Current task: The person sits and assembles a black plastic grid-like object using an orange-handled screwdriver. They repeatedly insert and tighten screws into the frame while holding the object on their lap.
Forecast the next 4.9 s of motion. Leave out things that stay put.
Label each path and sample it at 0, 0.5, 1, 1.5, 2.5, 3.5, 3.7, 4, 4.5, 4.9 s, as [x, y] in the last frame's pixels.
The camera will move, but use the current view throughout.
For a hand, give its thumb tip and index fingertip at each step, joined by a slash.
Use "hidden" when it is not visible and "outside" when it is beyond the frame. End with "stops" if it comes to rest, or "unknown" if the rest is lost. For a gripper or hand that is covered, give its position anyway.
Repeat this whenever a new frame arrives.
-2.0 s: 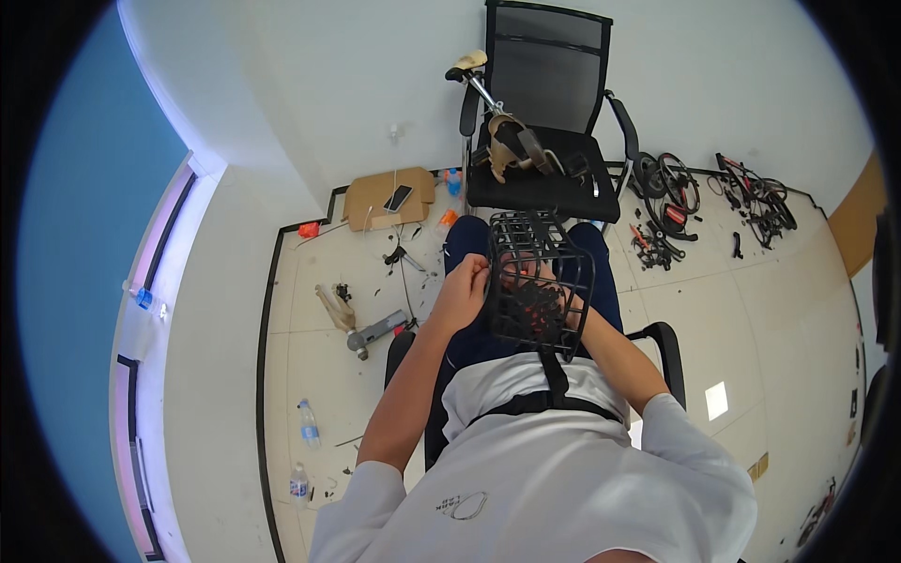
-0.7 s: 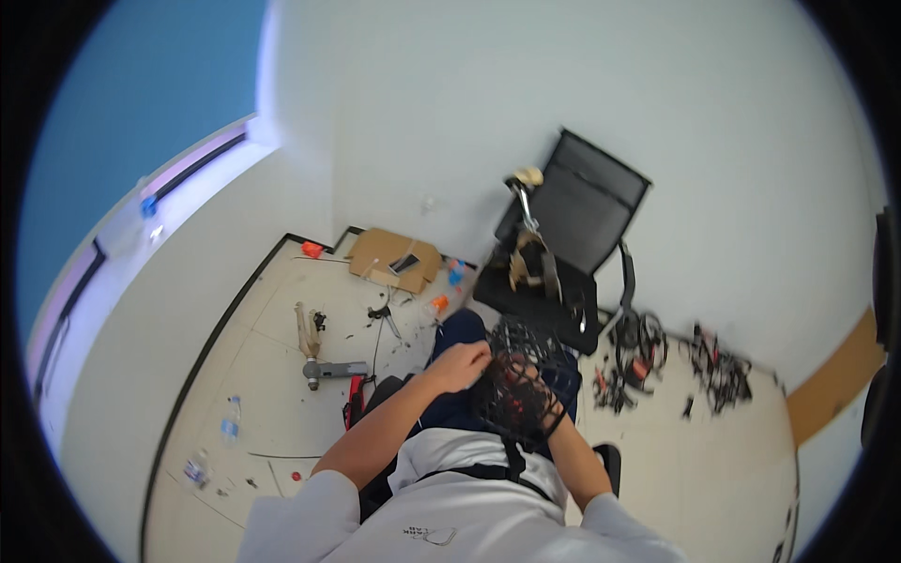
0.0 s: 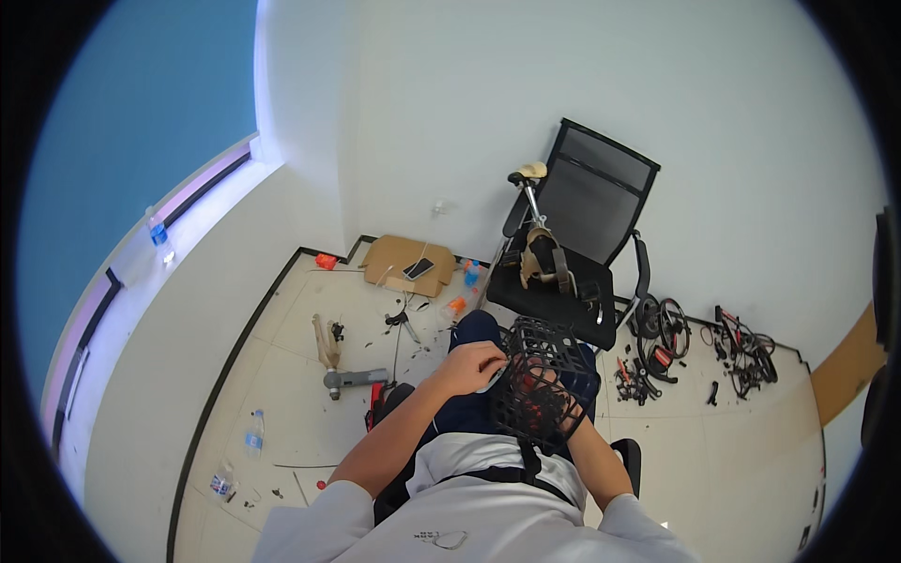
black plastic grid basket: [542, 383] [541, 384] [546, 380] [543, 384] [512, 381] [517, 378] [517, 377] [519, 377] [534, 371] [536, 378]
orange-handled screwdriver: [531, 381] [532, 376] [539, 371] [536, 397] [556, 390] [550, 385] [550, 385] [553, 386] [549, 390] [558, 383]
left hand: [503, 363]/[502, 361] [501, 358]/[499, 357] [507, 362]/[505, 357] [500, 367]/[496, 364] [472, 359]/[485, 351] [485, 353]/[482, 353] [484, 353]/[482, 352] [483, 352]/[481, 353] [499, 354]/[495, 348] [496, 363]/[495, 357]
right hand: [517, 386]/[513, 378] [521, 384]/[518, 378] [535, 375]/[529, 372] [547, 401]/[535, 396] [563, 406]/[557, 392] [554, 395]/[546, 384] [554, 396]/[547, 384] [556, 396]/[547, 387] [555, 388]/[543, 387] [557, 384]/[553, 383]

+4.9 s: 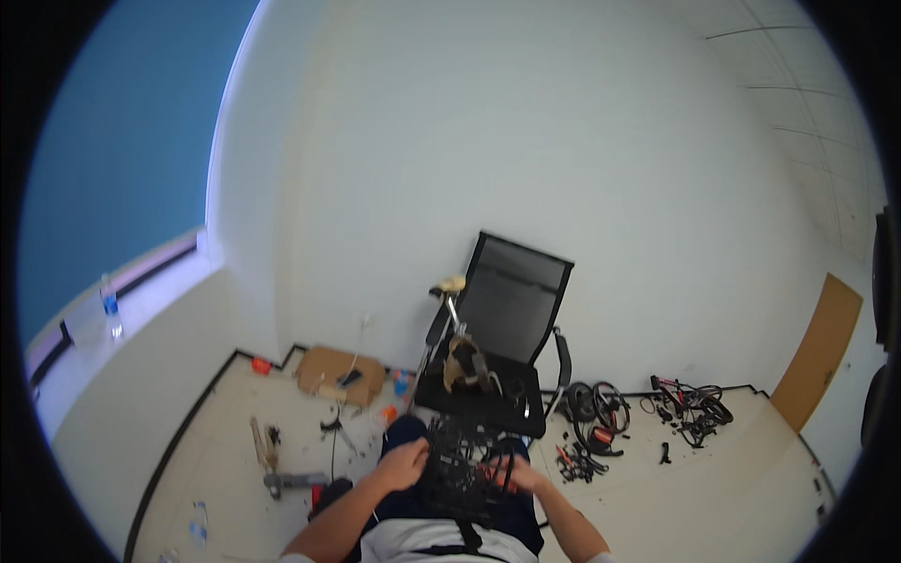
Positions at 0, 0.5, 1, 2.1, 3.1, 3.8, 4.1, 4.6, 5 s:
right hand: [490, 472]/[487, 472] [504, 460]/[499, 471] [497, 465]/[497, 462] [513, 462]/[506, 468] [513, 464]/[505, 480] [510, 465]/[503, 484] [512, 462]/[507, 474] [505, 462]/[499, 482] [513, 461]/[508, 473]

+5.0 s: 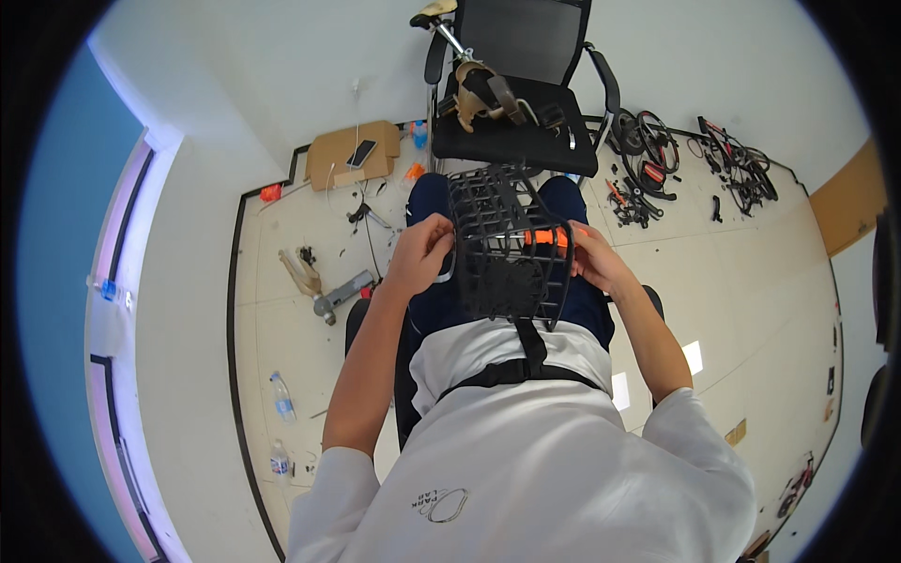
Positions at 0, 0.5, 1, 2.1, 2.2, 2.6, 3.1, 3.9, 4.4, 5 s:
black plastic grid basket: [508, 245] [513, 244] [504, 249] [501, 241] [504, 239] [503, 238] [497, 245] [492, 242] [474, 244] [478, 243]
left hand: [448, 235]/[448, 235] [451, 233]/[451, 232] [439, 250]/[445, 247] [448, 237]/[448, 236] [448, 236]/[449, 235] [448, 227]/[448, 230] [444, 266]/[447, 259] [436, 254]/[439, 251] [421, 253]/[427, 248] [422, 261]/[429, 253]
right hand: [567, 221]/[563, 236] [576, 228]/[566, 245] [568, 240]/[558, 240] [559, 226]/[566, 238] [562, 225]/[567, 236] [562, 216]/[561, 238] [567, 225]/[572, 244] [558, 223]/[565, 243] [552, 222]/[559, 241] [549, 218]/[552, 238]

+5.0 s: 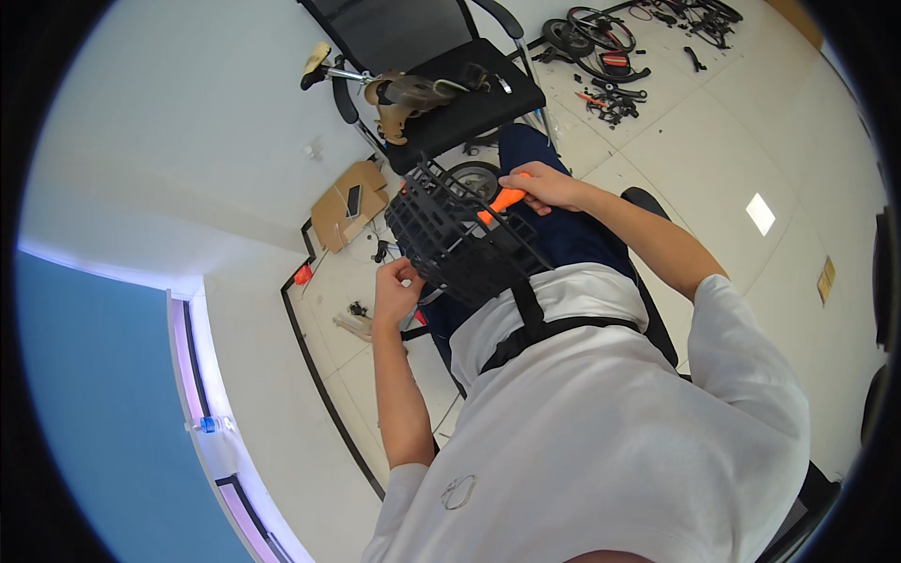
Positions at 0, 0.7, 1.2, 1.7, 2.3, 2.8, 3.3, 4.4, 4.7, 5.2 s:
orange-handled screwdriver: [494, 208] [492, 207] [498, 216] [502, 214] [504, 218] [497, 220] [501, 218] [497, 225] [493, 225] [482, 222]
right hand: [501, 180]/[517, 195] [499, 189]/[505, 194] [509, 199]/[521, 209] [508, 202]/[518, 204] [510, 207]/[522, 212] [509, 211]/[515, 211] [509, 212]/[513, 211] [501, 229]/[514, 228] [503, 229]/[504, 220] [492, 225]/[498, 220]

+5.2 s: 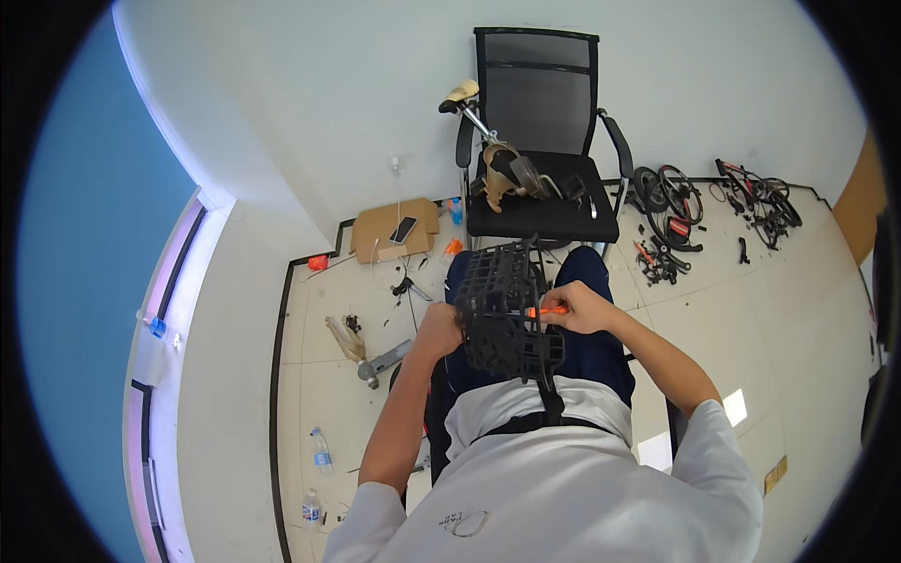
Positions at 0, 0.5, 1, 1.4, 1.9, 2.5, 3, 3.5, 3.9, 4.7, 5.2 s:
black plastic grid basket: [507, 311] [511, 308] [506, 313] [513, 313] [525, 312] [534, 311] [523, 311] [514, 311] [524, 311] stops
orange-handled screwdriver: [536, 312] [545, 315] [537, 314] [545, 313] [553, 317] [569, 316] [554, 301] [550, 303] [556, 302] [550, 288] [556, 287]
left hand: [468, 326]/[462, 324] [478, 315]/[479, 308] [469, 318]/[471, 317] [477, 317]/[476, 309] [482, 312]/[484, 283] [482, 314]/[488, 279] [475, 309]/[477, 279] [475, 309]/[475, 279] [475, 309]/[479, 278] [475, 295]/[477, 283] [501, 319]/[487, 276]
right hand: [544, 319]/[549, 317] [549, 322]/[555, 316] [540, 323]/[547, 317] [544, 321]/[557, 325] [557, 327]/[557, 318] [568, 321]/[567, 318] [552, 308]/[556, 302] [548, 309]/[551, 303] [553, 310]/[559, 305] [555, 295]/[572, 290] [563, 299]/[574, 291]

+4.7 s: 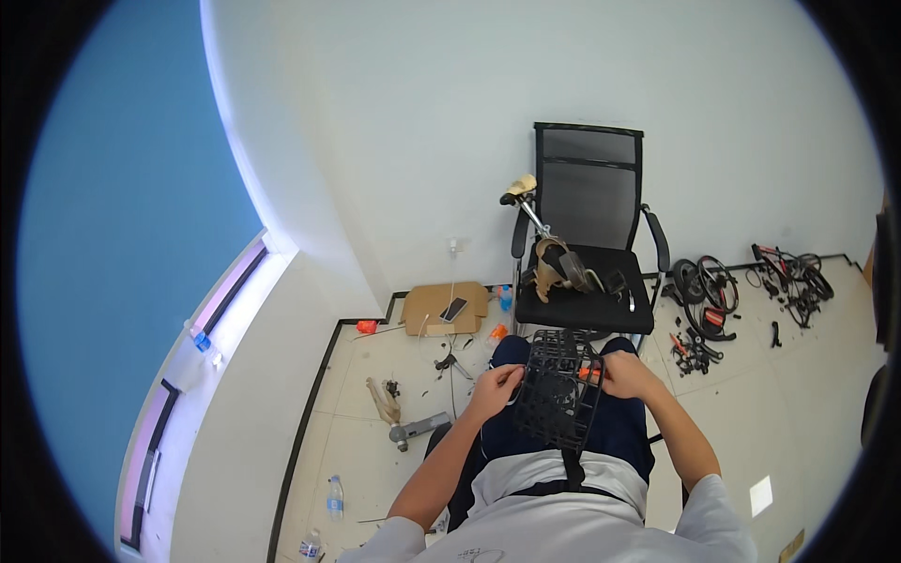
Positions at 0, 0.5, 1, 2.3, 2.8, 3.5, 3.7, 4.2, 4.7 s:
left hand: [519, 374]/[522, 364] [541, 396]/[532, 358] [547, 407]/[540, 362] [530, 398]/[525, 363] [538, 395]/[529, 369] [519, 372]/[522, 377] [512, 374]/[513, 379] stops

